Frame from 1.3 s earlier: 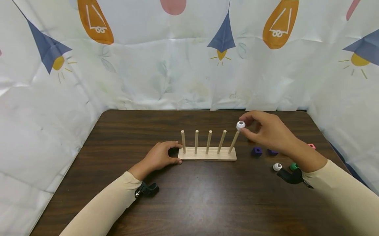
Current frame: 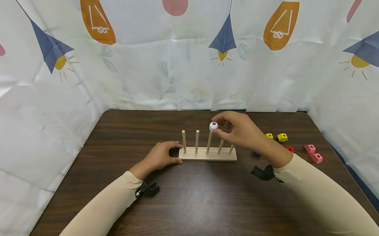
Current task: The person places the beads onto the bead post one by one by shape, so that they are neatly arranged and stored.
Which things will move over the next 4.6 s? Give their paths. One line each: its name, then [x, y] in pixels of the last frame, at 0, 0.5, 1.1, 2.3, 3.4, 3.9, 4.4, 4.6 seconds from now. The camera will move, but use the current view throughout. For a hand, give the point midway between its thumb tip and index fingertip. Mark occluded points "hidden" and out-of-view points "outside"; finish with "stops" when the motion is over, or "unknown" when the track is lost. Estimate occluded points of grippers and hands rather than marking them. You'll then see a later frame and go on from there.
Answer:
white round bead: [213, 126] [206, 127] [195, 127] [183, 129] [184, 134] [184, 139] [184, 144] [185, 147]
right hand: [208, 128] [199, 128] [188, 129] [176, 129] [177, 134] [181, 133] [179, 143] [180, 145]

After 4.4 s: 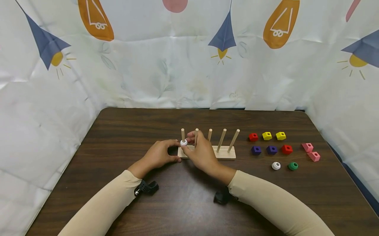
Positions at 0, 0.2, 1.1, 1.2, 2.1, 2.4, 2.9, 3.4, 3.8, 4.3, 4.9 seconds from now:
white round bead: [276, 166] [276, 166] [276, 166] [276, 166] [276, 166] [276, 166] [276, 166] [276, 166] [275, 167] [268, 162] [260, 146]
right hand: [179, 141] [179, 144] [181, 146] [180, 146] [204, 161] [225, 163] [258, 158] [266, 165] [267, 169] [263, 166] [255, 149]

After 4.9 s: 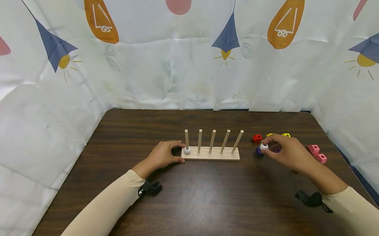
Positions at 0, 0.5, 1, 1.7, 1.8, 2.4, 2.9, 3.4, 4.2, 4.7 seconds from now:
white round bead: [264, 147] [255, 135] [246, 127] [226, 125] [223, 126] [208, 127] [198, 127] [188, 129] [186, 133] [187, 140]
right hand: [259, 150] [250, 137] [241, 129] [219, 128] [217, 128] [200, 128] [189, 128] [179, 130] [179, 131] [184, 133]

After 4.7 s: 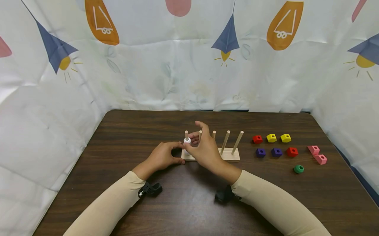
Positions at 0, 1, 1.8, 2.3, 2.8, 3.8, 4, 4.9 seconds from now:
green round bead: [298, 169] [298, 169] [298, 169] hidden hidden [298, 169] [294, 168] [259, 143]
right hand: [184, 133] [185, 146] [220, 161] [257, 158] [288, 161] [296, 172] [290, 172] [256, 146]

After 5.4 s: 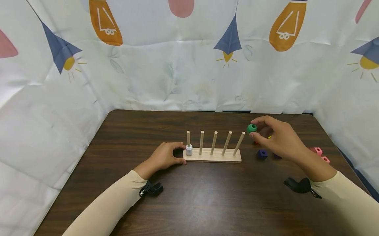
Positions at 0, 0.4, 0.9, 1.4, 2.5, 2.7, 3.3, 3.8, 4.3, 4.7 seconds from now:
green round bead: [252, 128] [238, 125] [221, 126] [207, 128] [188, 129] [188, 131] [188, 135] [188, 136] [188, 142] [188, 144]
right hand: [247, 131] [233, 127] [216, 128] [202, 130] [181, 131] [181, 132] [182, 136] [181, 138] [184, 141] [184, 143]

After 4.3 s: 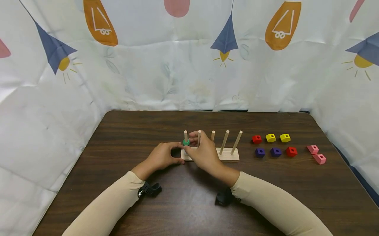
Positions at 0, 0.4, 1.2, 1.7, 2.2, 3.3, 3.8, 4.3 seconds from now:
purple square bead: [260, 153] [260, 153] [260, 153] [260, 153] [260, 153] [258, 149] [253, 132] [246, 123]
right hand: [181, 141] [182, 143] [199, 157] [222, 160] [249, 151] [255, 151] [251, 134] [244, 126]

